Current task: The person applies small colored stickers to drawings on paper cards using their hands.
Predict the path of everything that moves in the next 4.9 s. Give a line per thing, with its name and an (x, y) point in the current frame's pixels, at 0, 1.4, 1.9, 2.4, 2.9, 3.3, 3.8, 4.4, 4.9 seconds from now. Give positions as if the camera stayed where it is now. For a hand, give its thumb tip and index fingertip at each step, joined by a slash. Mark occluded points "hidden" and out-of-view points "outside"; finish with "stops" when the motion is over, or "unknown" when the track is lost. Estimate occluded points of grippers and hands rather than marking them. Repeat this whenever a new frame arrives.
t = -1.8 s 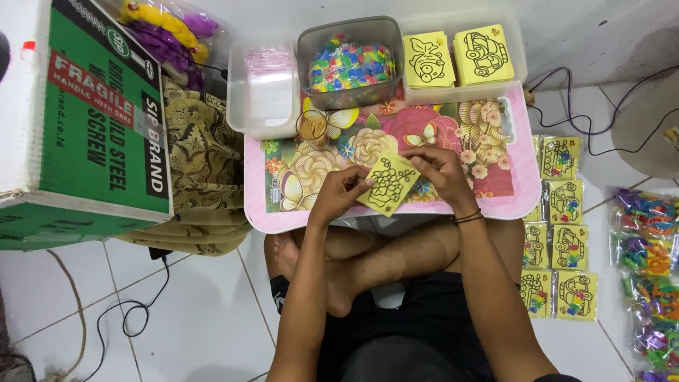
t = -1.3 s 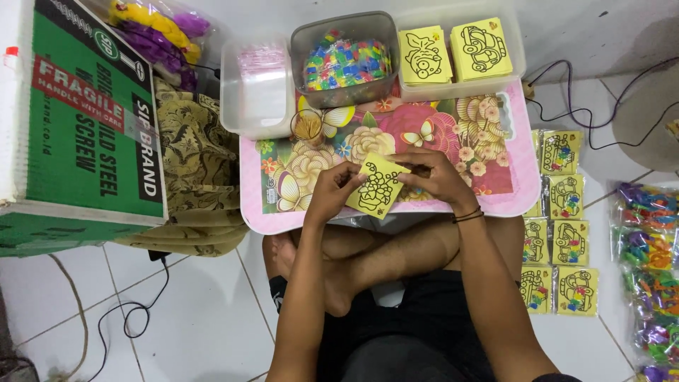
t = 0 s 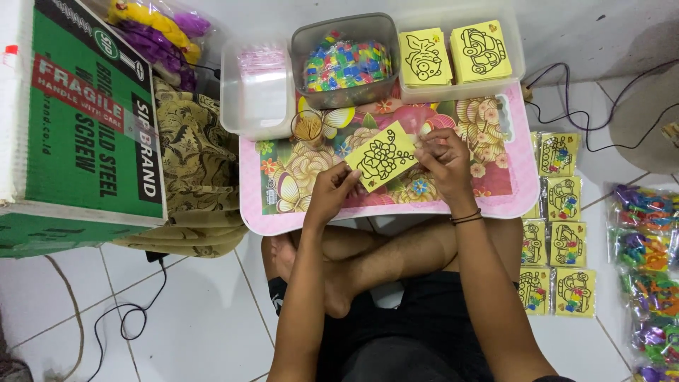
yellow card with grape drawing: (382, 156) (377, 157) (375, 159) (375, 159) (375, 157) (364, 158) stops
clear plastic sleeve: (393, 152) (389, 154) (387, 156) (387, 155) (388, 153) (378, 155) stops
left hand: (360, 172)/(359, 183) (355, 165)/(359, 174) (351, 165)/(358, 166) (352, 167)/(356, 158) (351, 165)/(353, 154) (347, 163)/(345, 144) (346, 163)/(347, 144) (345, 166)/(348, 148) (349, 165)/(353, 151)
right hand: (417, 150)/(424, 135) (411, 159)/(416, 143) (409, 161)/(410, 148) (424, 146)/(427, 143) (424, 146)/(429, 145) (420, 161)/(410, 160) (443, 106)/(440, 109) (382, 73)/(370, 58) (378, 56)/(375, 50)

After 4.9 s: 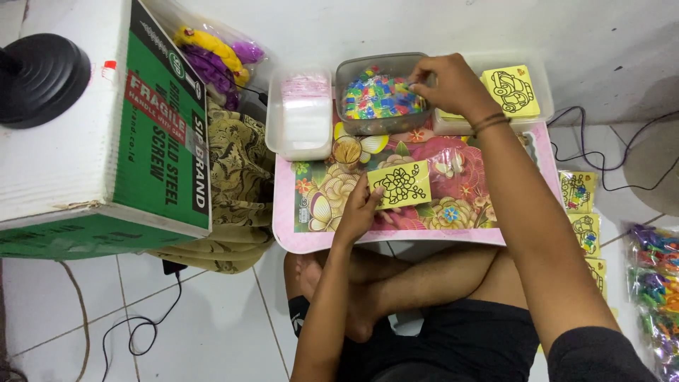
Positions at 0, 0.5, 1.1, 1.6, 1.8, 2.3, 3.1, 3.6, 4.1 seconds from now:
yellow card with grape drawing: (399, 185) (393, 184) (391, 188) (391, 192) (392, 193) (394, 194) (397, 197) stops
clear plastic sleeve: (413, 181) (408, 181) (407, 187) (406, 193) (406, 192) (407, 193) (409, 197) stops
small strip of colored pieces: (408, 87) (478, 167) (463, 181) (448, 189) (427, 187) (422, 183) (400, 189) (396, 191) (393, 186)
left hand: (383, 189)/(386, 175) (376, 189)/(374, 167) (373, 190)/(374, 170) (373, 191)/(375, 173) (373, 192)/(376, 176) (374, 194)/(378, 176) (379, 195)/(383, 179) (384, 196)/(383, 184) (388, 191)/(390, 176)
right hand: (416, 89)/(413, 83) (475, 174)/(478, 156) (465, 186)/(461, 170) (448, 192)/(446, 176) (436, 190)/(436, 177) (417, 186)/(434, 163) (409, 199)/(409, 184) (405, 198)/(404, 186) (402, 190)/(405, 182)

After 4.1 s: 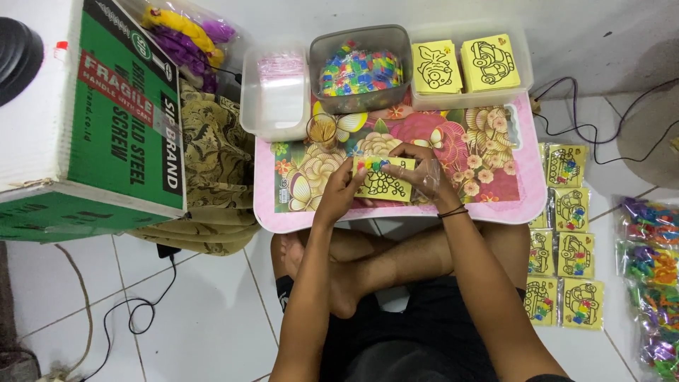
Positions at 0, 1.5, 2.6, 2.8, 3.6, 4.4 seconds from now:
yellow card with grape drawing: (383, 178) (375, 175) (377, 171) (376, 169) (371, 166) (372, 163)
clear plastic sleeve: (395, 179) (383, 177) (389, 171) (388, 169) (383, 165) (385, 162)
small strip of colored pieces: (373, 166) (356, 163) (367, 160) (367, 159) (361, 156) (363, 154)
wooden toothpick: hidden hidden (455, 124) (457, 150) (398, 159) hidden
left hand: (368, 170)/(372, 156) (358, 165)/(362, 157) (356, 165)/(363, 158) (354, 163)/(361, 155) (346, 160)/(353, 154) (363, 170)/(355, 152)
right hand: (383, 169)/(387, 162) (339, 126)/(330, 127) (442, 121)/(444, 119) (470, 153)/(472, 151) (392, 170)/(395, 160) (391, 167)/(394, 160)

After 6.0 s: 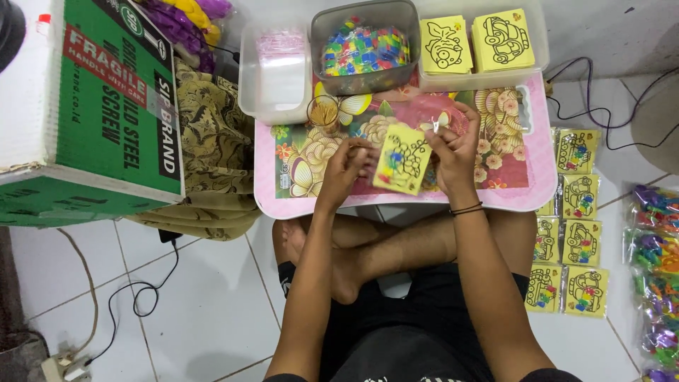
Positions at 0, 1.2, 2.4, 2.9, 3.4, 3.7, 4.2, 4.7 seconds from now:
yellow card with grape drawing: (403, 159) (391, 171) (390, 161) (402, 148) (433, 135) (496, 141) (603, 202) (544, 242)
clear plastic sleeve: (406, 151) (391, 166) (390, 161) (402, 148) (431, 134) (494, 140) (602, 202) (544, 242)
small strip of colored pieces: (393, 166) (381, 177) (381, 170) (392, 157) (422, 143) (482, 148) (585, 209) hidden
left hand: (366, 152)/(371, 145) (368, 157)/(367, 132) (370, 159)/(371, 149) (370, 157)/(371, 139) (372, 155)/(376, 147) (371, 156)/(377, 151) (368, 158)/(371, 156) (373, 161)/(376, 159)
right hand: (424, 129)/(458, 101) (402, 149)/(405, 130) (411, 152)/(415, 125) (418, 138)/(415, 135) (450, 134)/(451, 119) (503, 153)/(518, 125) (605, 223)/(624, 195) (554, 250)/(555, 230)

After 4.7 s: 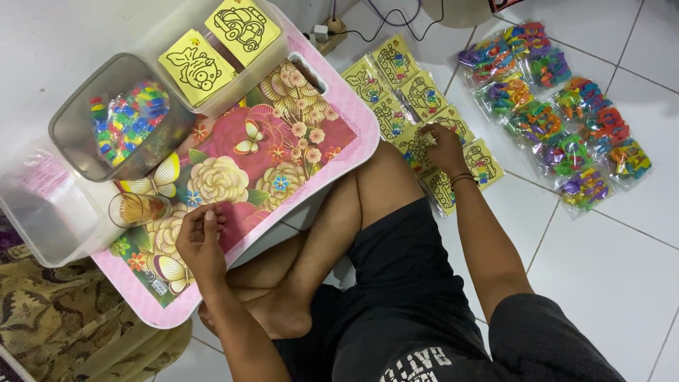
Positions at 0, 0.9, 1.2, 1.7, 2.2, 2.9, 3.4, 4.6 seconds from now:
clear plastic sleeve: hidden hidden hidden hidden hidden (66, 182) (21, 171) (215, 202)
left hand: (210, 212)/(213, 206) (210, 212)/(213, 206) (210, 209)/(213, 203) (203, 220)/(210, 214) (205, 216)/(207, 209) (210, 215)/(216, 216) (192, 216)/(201, 207) (210, 222)/(221, 225)
right hand: (433, 149)/(422, 132) (425, 141)/(419, 127) (395, 84)/(388, 65) (143, 144)/(105, 138) (71, 190)/(66, 189) (100, 182)/(98, 183) (46, 185)/(47, 178) (234, 181)/(219, 162)

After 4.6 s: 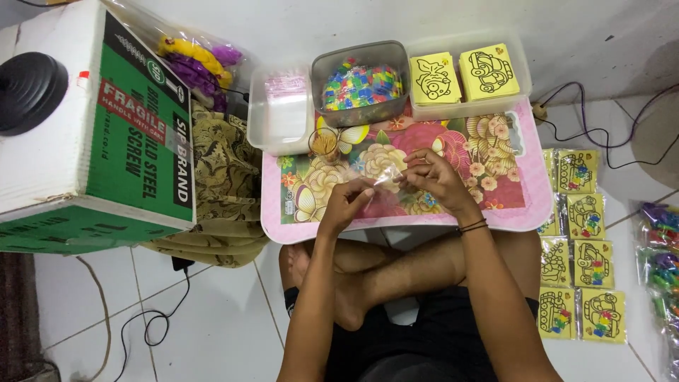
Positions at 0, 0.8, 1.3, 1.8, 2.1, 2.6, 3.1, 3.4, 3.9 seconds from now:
clear plastic sleeve: (386, 183) (385, 190) (382, 186) (386, 203) (387, 213) (388, 215) (393, 185) (397, 187) (381, 186)
left hand: (376, 193)/(377, 201) (384, 195)/(383, 202) (374, 185)/(375, 193) (379, 190)/(371, 195) (380, 187)/(373, 194) (382, 192)/(372, 195) (344, 179)/(370, 172) (374, 194)/(375, 183) (374, 186)/(362, 185)
right hand: (410, 178)/(406, 158) (403, 184)/(405, 148) (403, 184)/(404, 151) (403, 186)/(402, 153) (399, 190)/(392, 170) (388, 197)/(388, 177) (399, 180)/(392, 175) (399, 183)/(391, 185) (399, 169)/(396, 177)

